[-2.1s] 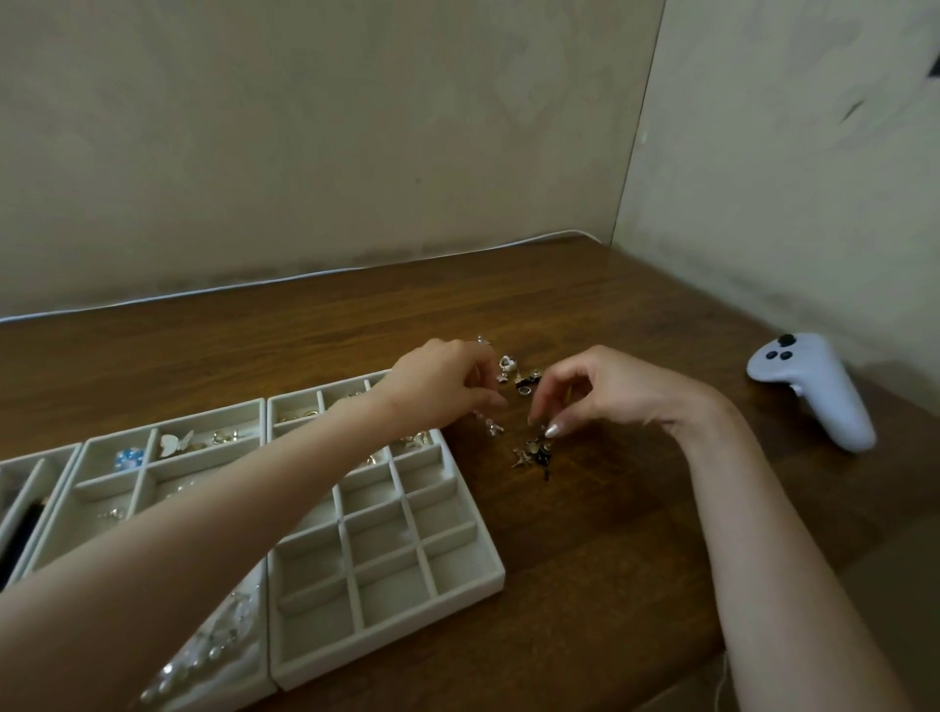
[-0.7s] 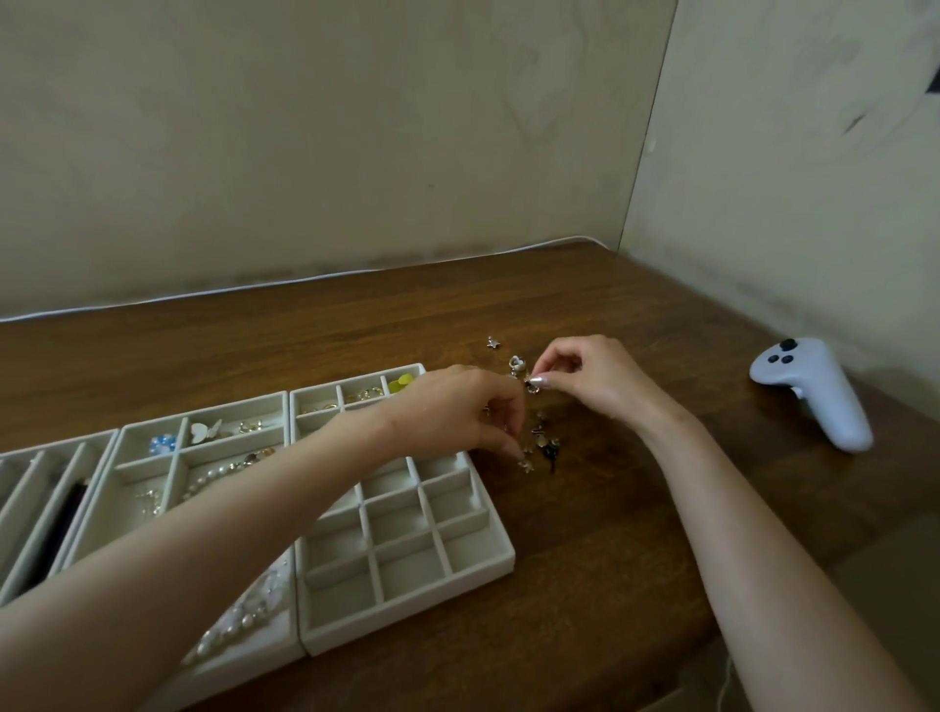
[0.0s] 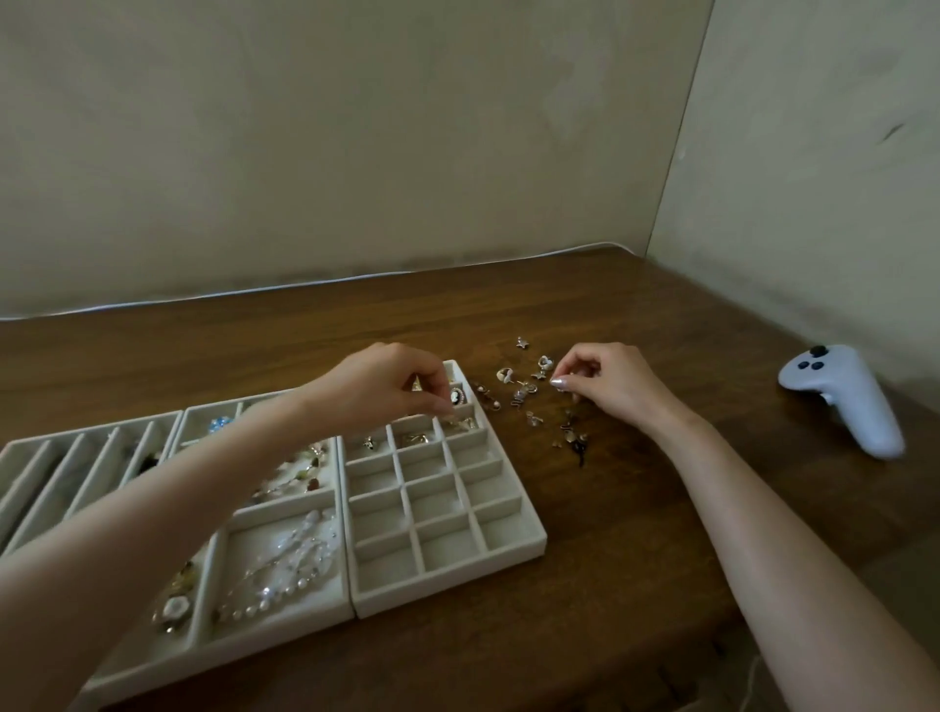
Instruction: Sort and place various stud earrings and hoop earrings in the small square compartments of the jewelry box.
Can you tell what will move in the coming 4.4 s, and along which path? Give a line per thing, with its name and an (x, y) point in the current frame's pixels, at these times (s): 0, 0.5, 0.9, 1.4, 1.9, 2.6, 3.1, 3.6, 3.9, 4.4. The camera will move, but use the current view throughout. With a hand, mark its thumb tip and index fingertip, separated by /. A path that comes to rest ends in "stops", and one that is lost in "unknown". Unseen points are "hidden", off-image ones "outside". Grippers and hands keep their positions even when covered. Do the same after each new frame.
small gold star stud earring: (448, 420) (367, 446) stops
gold and white hoop earring: (505, 376) (505, 376) (505, 376) (505, 376) (502, 373) (472, 438) (469, 445) (464, 457) stops
gold and white hoop earring: (545, 364) (545, 364) (545, 364) (545, 364) hidden hidden (555, 374) (552, 357) (508, 386) (481, 455)
left hand: (455, 409)/(451, 409) (376, 436)/(372, 429) (428, 381)/(420, 379) (503, 369)/(511, 352) (509, 372)/(513, 363) (480, 448)/(484, 436) (485, 450)/(492, 439) (472, 406)/(472, 403) (452, 397)/(456, 397) (434, 389)/(436, 394)
right hand: (554, 381)/(552, 381) (553, 384)/(550, 383) (553, 378)/(549, 376) (573, 349)/(558, 345) (551, 373)/(526, 355) (550, 376)/(531, 362) (552, 378)/(540, 367) (550, 364)/(536, 345) (509, 395)/(495, 350) (489, 443)/(453, 394)

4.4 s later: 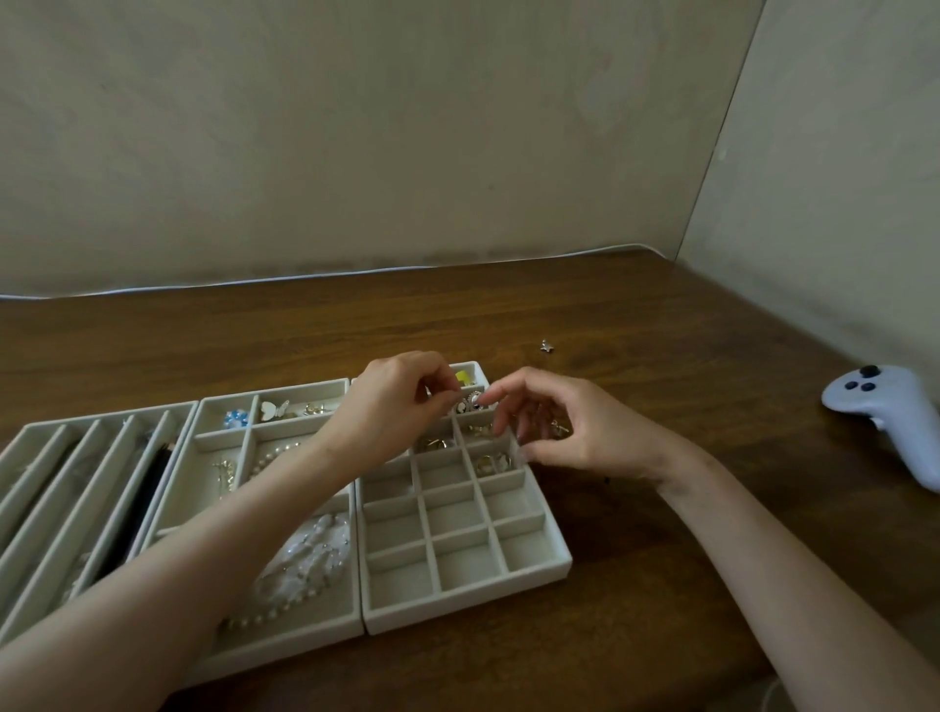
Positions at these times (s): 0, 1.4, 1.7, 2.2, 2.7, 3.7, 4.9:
small pearl stud earring: (504, 395) (504, 395) (504, 395) (509, 389) (513, 384) (448, 454) (434, 479)
small pearl stud earring: (518, 411) (518, 411) (518, 411) (526, 412) (532, 405) (504, 400) (450, 472)
left hand: (457, 392)/(458, 397) (474, 400)/(475, 399) (495, 379)/(493, 367) (510, 391)/(504, 375) (523, 380)/(516, 368) (452, 449)/(456, 447) (417, 389)/(405, 388)
right hand: (512, 453)/(478, 399) (518, 415)/(520, 408) (521, 401)/(528, 390) (519, 411)/(529, 400) (525, 408)/(541, 397) (506, 403)/(497, 387) (452, 463)/(428, 446)

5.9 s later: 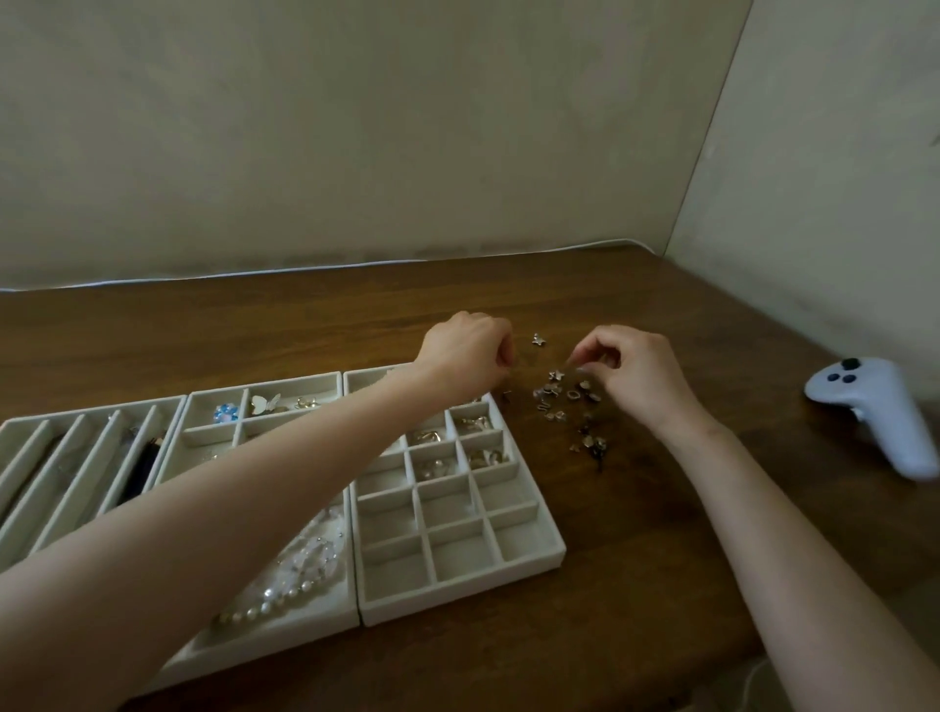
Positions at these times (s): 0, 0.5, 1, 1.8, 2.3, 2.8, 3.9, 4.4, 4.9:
pink and silver star earring: (539, 341) (539, 341) (539, 341) (510, 338) (462, 387) (400, 445) (373, 482) stops
pink and silver star earring: (555, 376) (555, 376) (555, 372) (562, 351) (556, 366) (540, 355) (436, 400) (393, 456) (390, 474)
left hand: (509, 361)/(512, 354) (520, 395)/(509, 380) (535, 341)/(541, 327) (499, 334)/(498, 329) (467, 381)/(460, 371) (414, 434)/(410, 425) (379, 377)/(378, 380) (354, 366)/(357, 368) (353, 368)/(359, 369)
right hand: (579, 366)/(567, 361) (573, 361)/(565, 359) (550, 367)/(549, 363) (561, 350)/(565, 350) (561, 367)/(554, 360) (546, 361)/(540, 348) (449, 400)/(421, 387) (390, 466)/(390, 445) (390, 467)/(346, 444)

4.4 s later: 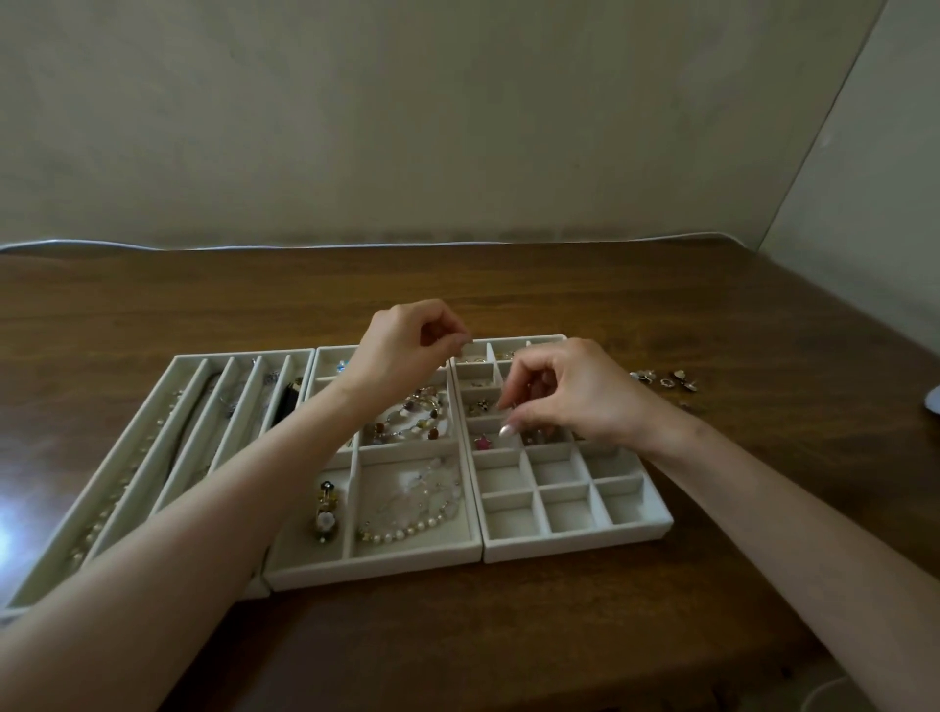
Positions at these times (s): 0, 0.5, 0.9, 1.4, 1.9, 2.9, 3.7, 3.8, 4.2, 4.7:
pink and silver star earring: (501, 420) (495, 437) stops
dark silver earring: (633, 378) (633, 378) (633, 378) (633, 378) (629, 376) (583, 468) stops
left hand: (465, 334)/(468, 337) (465, 337)/(469, 338) (501, 357)/(505, 358) (601, 349)/(606, 347) (602, 348)/(608, 348) (590, 347)/(597, 344) (605, 360)/(614, 358) stops
right hand: (500, 428)/(502, 409) (498, 429)/(461, 404) (579, 358)/(566, 346) (645, 368)/(634, 362) (629, 367)/(639, 365) (611, 439)/(596, 430) (678, 361)/(668, 356) (664, 364)/(656, 358) (663, 352)/(664, 350) (680, 347)/(670, 341)

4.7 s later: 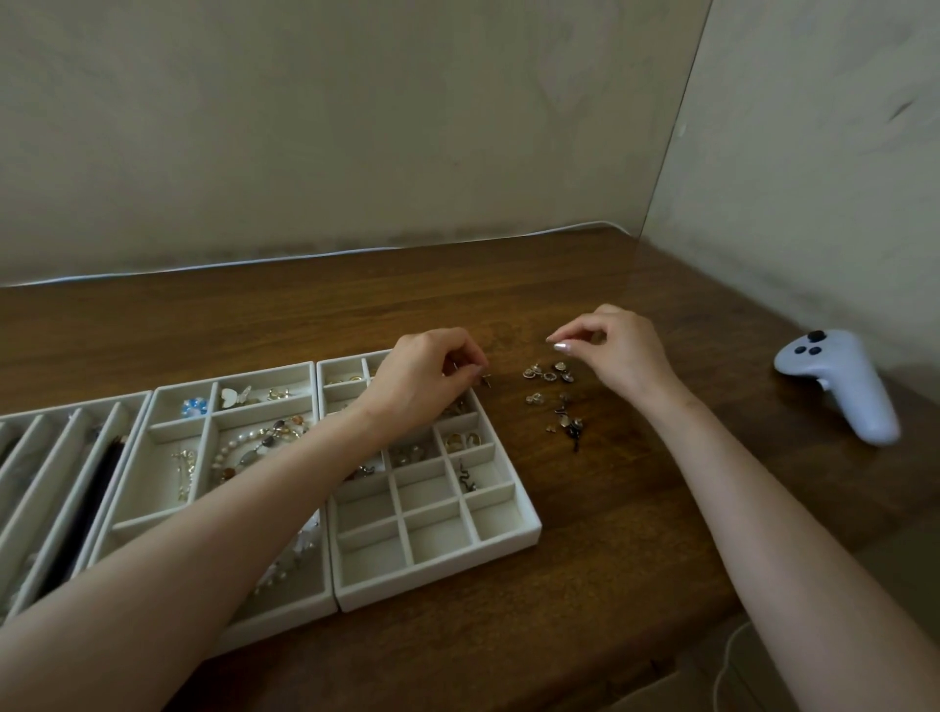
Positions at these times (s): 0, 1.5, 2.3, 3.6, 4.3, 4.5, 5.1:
dark silver earring: (562, 404) (552, 374) (486, 479) stops
black bow earring: (574, 432) (574, 432) (574, 432) (571, 413) (487, 389) (462, 418) (416, 483)
left hand: (478, 364)/(489, 360) (480, 366)/(489, 362) (476, 362)/(485, 358) (548, 390)/(548, 359) (502, 378)/(486, 368) (483, 406)/(467, 404) (429, 466)/(445, 461)
right hand: (558, 340)/(549, 335) (549, 375)/(547, 370) (533, 372)/(527, 366) (560, 403)/(559, 398) (550, 366)/(555, 358) (552, 367)/(564, 364) (553, 350)/(559, 349)

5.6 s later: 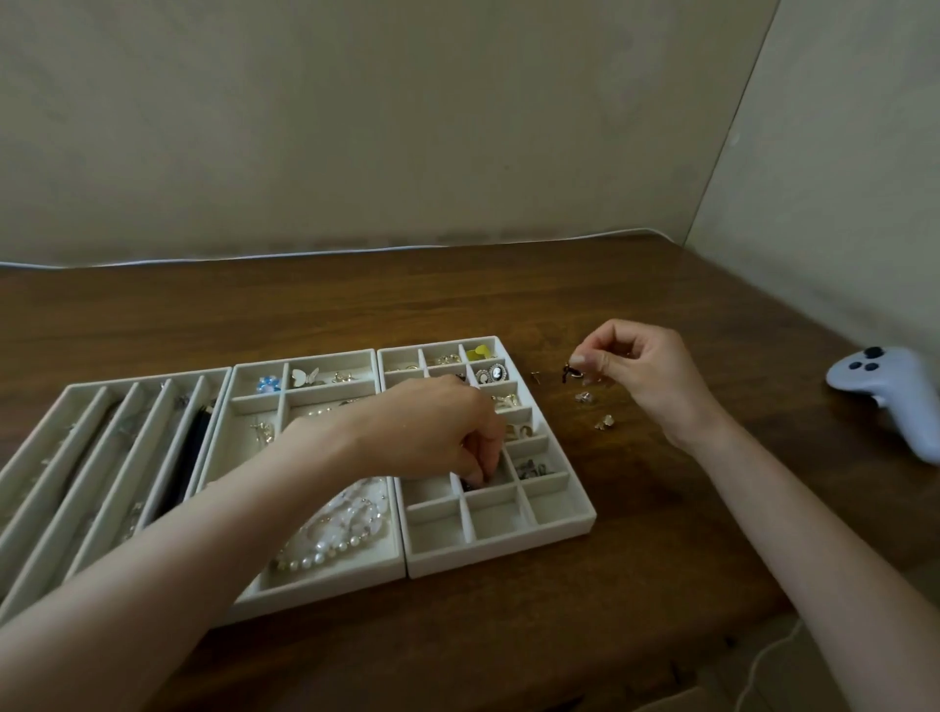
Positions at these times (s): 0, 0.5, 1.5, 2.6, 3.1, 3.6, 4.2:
black bow earring: (571, 371) (481, 473) stops
small silver ring earring: (580, 372) (580, 372) (580, 372) (593, 376) (597, 347) (580, 351) (562, 371)
small silver ring earring: (585, 396) (585, 396) (585, 396) (585, 396) (585, 396) (585, 396) (597, 372)
left hand: (488, 470)/(497, 470) (471, 385)/(470, 381) (525, 365)/(520, 361) (556, 375)/(561, 370) (605, 354)/(599, 320) (581, 341)/(579, 340) (567, 351)/(575, 352)
right hand: (570, 358)/(571, 361) (478, 459)/(488, 444) (607, 357)/(602, 353) (595, 366)/(594, 361) (592, 341)/(593, 352) (589, 376)/(590, 370) (602, 358)/(605, 357)

